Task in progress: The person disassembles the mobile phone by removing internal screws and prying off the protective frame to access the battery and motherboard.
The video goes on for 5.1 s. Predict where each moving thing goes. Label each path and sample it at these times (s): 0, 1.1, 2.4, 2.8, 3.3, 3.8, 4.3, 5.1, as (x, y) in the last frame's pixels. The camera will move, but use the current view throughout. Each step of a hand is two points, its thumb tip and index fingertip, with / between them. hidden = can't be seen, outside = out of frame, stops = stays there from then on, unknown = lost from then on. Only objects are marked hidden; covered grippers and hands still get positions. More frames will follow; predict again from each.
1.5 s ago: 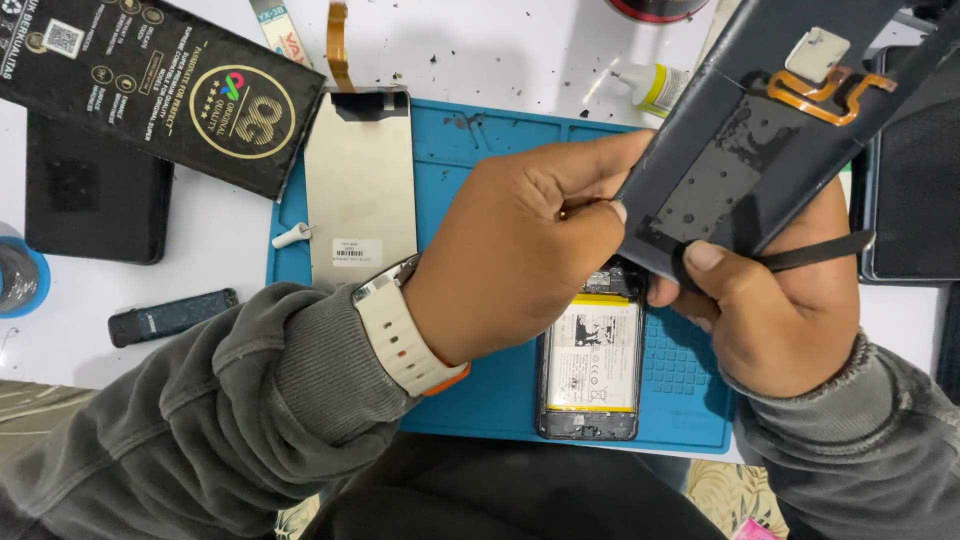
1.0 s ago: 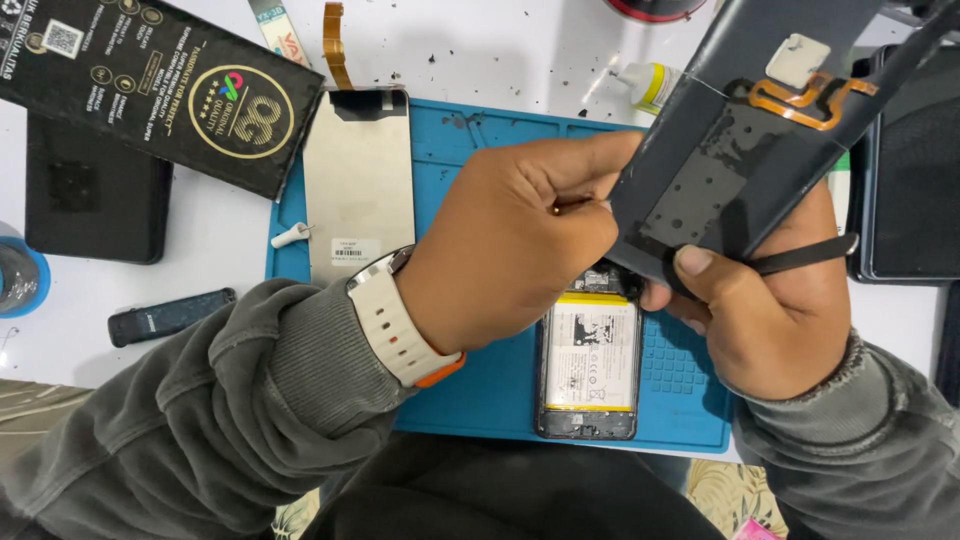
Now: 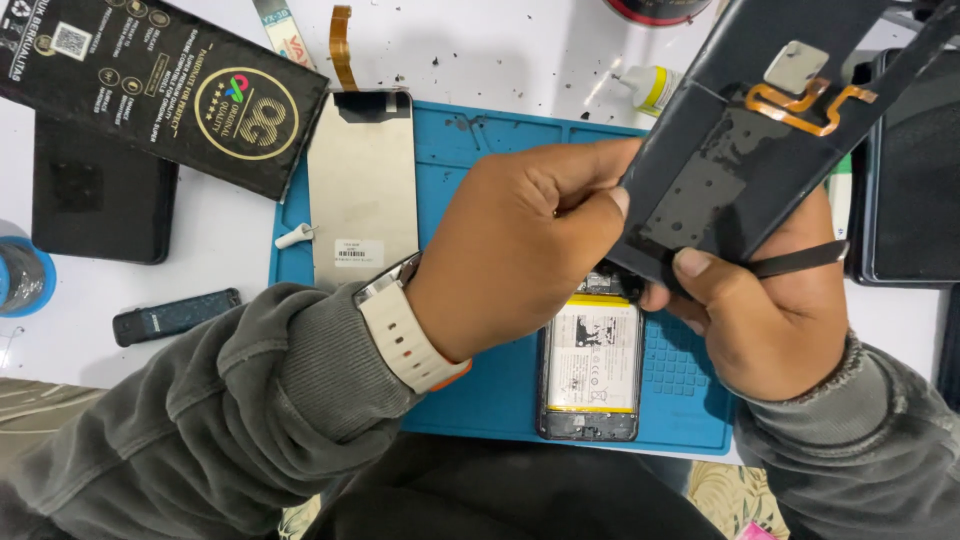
dark phone back cover with orange flex cable: (762, 120) (761, 130) (758, 120) (730, 133) (726, 130) (718, 137) (655, 122) (662, 115)
metal tweezers: (780, 264) (768, 269) (773, 262) (759, 270) (752, 259) (750, 274) (858, 185) (807, 222)
left hand: (620, 192)/(651, 133) (593, 231)/(641, 132) (598, 192)/(680, 137) (610, 186)/(618, 215) (597, 191)/(547, 221) (606, 176)/(576, 226) (626, 166)/(631, 150) (632, 176)/(653, 135)
right hand: (690, 258)/(712, 172) (682, 250)/(697, 178) (687, 251)/(707, 178) (673, 266)/(662, 198) (670, 261)/(663, 196) (668, 277)/(648, 190) (746, 181)/(776, 144) (782, 217)/(805, 203)

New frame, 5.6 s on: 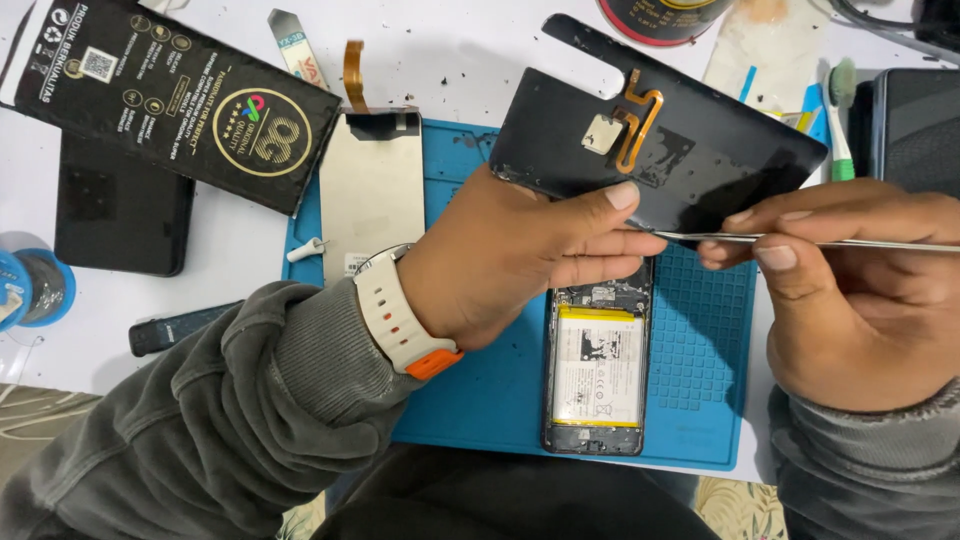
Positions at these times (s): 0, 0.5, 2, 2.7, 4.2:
metal tweezers: (818, 241) (789, 251) (780, 269) (767, 261) (746, 285)
left hand: (636, 196)/(647, 156) (630, 192)/(641, 179) (627, 196)/(636, 165) (614, 180)/(640, 180) (623, 184)/(659, 158)
right hand: (771, 225)/(796, 224) (745, 245)/(759, 231) (723, 266)/(732, 252) (736, 278)/(758, 249) (735, 321)/(721, 258)

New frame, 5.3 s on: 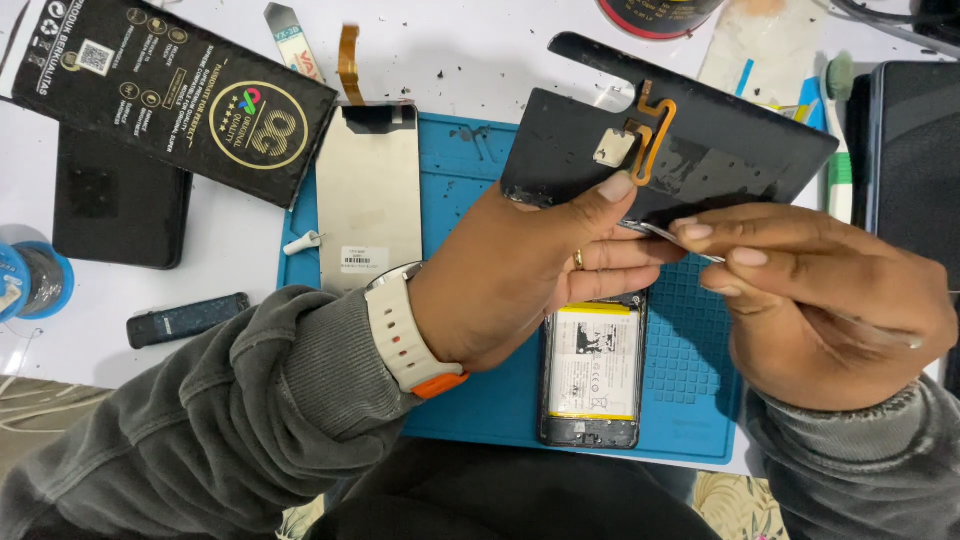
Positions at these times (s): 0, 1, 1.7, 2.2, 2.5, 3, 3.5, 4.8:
dark phone back cover with orange flex cable: (667, 150) (674, 154) (675, 148) (674, 148) (642, 162) (624, 216) (627, 235) (633, 247)
metal tweezers: (773, 285) (783, 287) (740, 309) (761, 282) (840, 254) (911, 158) (892, 198) (845, 222)
left hand: (630, 185)/(663, 154) (639, 185)/(658, 164) (626, 179)/(674, 170) (635, 180)/(687, 182) (639, 207)/(619, 292) (604, 246)/(591, 255) (587, 275)/(619, 263) (628, 273)/(654, 252)
right hand: (742, 311)/(738, 257) (726, 304)/(734, 260) (721, 341)/(715, 287) (760, 330)/(770, 275) (956, 293)/(931, 233) (852, 153)/(877, 137) (810, 196)/(877, 201) (727, 257)/(779, 230)

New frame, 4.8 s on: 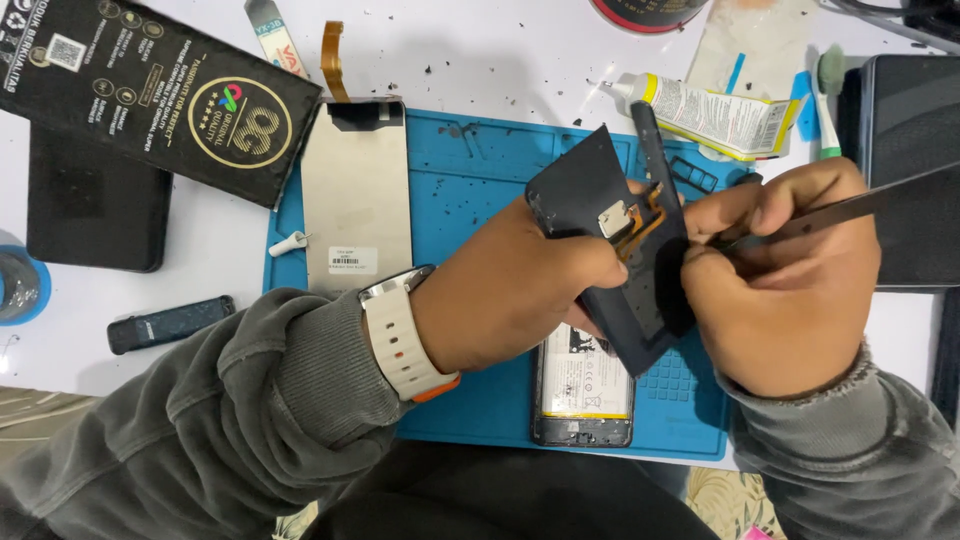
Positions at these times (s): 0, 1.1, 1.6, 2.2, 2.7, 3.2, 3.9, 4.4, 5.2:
dark phone back cover with orange flex cable: (622, 240) (679, 340) (677, 373) (674, 377) (671, 378) (671, 376) (670, 367) (673, 373) (676, 377)
metal tweezers: (833, 213) (813, 223) (775, 247) (756, 250) (740, 254) (752, 246) (738, 248) (746, 251) (761, 247)
left hand: (617, 266)/(643, 245) (621, 261)/(630, 287) (616, 300)/(599, 319) (612, 304)/(607, 328) (614, 306)/(636, 310) (601, 296)/(653, 292) (627, 295)/(658, 294) (609, 302)/(661, 302) (618, 300)/(665, 300)
right hand: (716, 249)/(767, 221) (685, 282)/(761, 270) (669, 312)/(738, 288) (666, 314)/(722, 291) (655, 321)/(715, 294) (665, 313)/(719, 289) (659, 310)/(709, 283) (656, 317)/(716, 287) (670, 319)/(730, 286)

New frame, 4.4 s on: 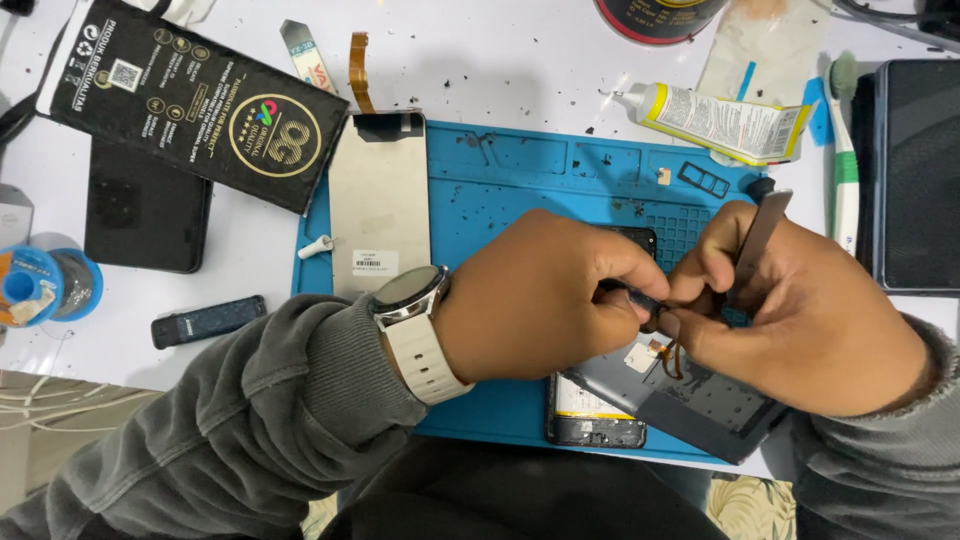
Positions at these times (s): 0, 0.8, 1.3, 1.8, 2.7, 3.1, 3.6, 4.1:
dark phone back cover with orange flex cable: (681, 372) (684, 375) (676, 374) (692, 375) (692, 316) (689, 307) (612, 328) (619, 325)
metal tweezers: (753, 252) (767, 248) (758, 250) (783, 239) (849, 194) (873, 198) (870, 194) (820, 237)
left hand: (616, 302)/(668, 302) (624, 300)/(671, 300) (625, 300)/(657, 307) (611, 292)/(679, 295) (659, 220)/(667, 152) (652, 253)/(648, 232) (639, 259)/(663, 230) (646, 253)/(677, 286)
right hand: (665, 318)/(723, 288) (678, 320)/(737, 287) (668, 318)/(725, 290) (683, 322)/(748, 287) (704, 245)/(789, 233) (935, 209)/(872, 194) (941, 211)/(875, 177) (747, 225)/(809, 222)

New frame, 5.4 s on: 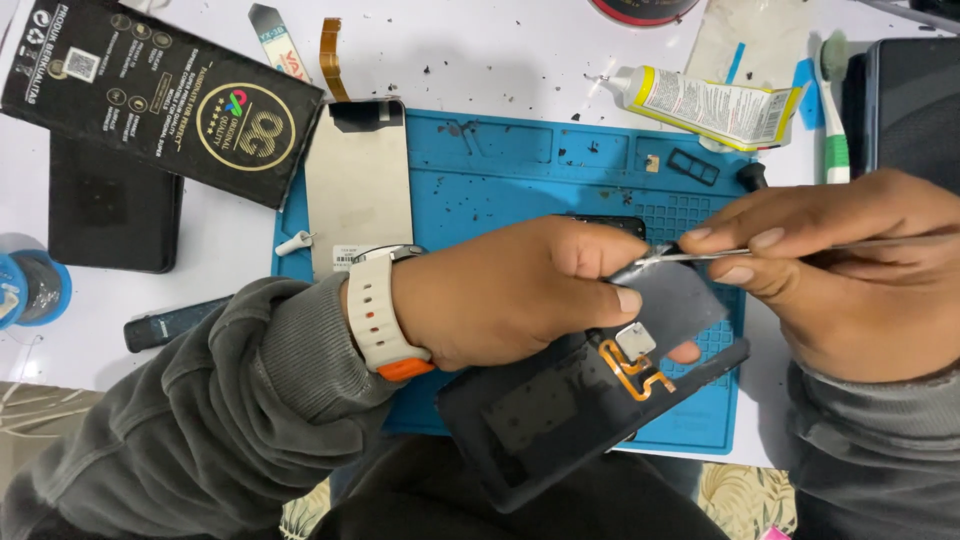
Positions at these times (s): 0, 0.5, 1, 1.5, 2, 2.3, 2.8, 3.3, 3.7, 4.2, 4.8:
dark phone back cover with orange flex cable: (593, 381) (607, 359) (600, 354) (583, 387) (591, 392) (602, 377) (599, 346) (603, 352) (608, 344) (612, 344) (614, 339)
metal tweezers: (802, 249) (823, 229) (817, 234) (813, 246) (812, 250) (829, 155) (817, 238) (826, 234) (815, 248) (801, 253) (798, 266)
left hand: (647, 304)/(683, 328) (651, 279)/(685, 313) (640, 277)/(677, 311) (628, 314)/(657, 347) (653, 316)/(701, 338) (657, 297)/(700, 315) (634, 269)/(677, 304) (647, 269)/(688, 301) (641, 263)/(686, 286) (641, 254)/(639, 284) (637, 254)/(634, 280)
right hand: (722, 268)/(752, 241) (786, 228)/(832, 206) (735, 228)/(763, 231) (716, 277)/(743, 255) (766, 290)/(764, 247) (876, 167)/(827, 151) (727, 229)/(771, 222) (731, 227)/(757, 227) (713, 232)/(753, 238) (718, 225)/(731, 234) (707, 234)/(733, 244)

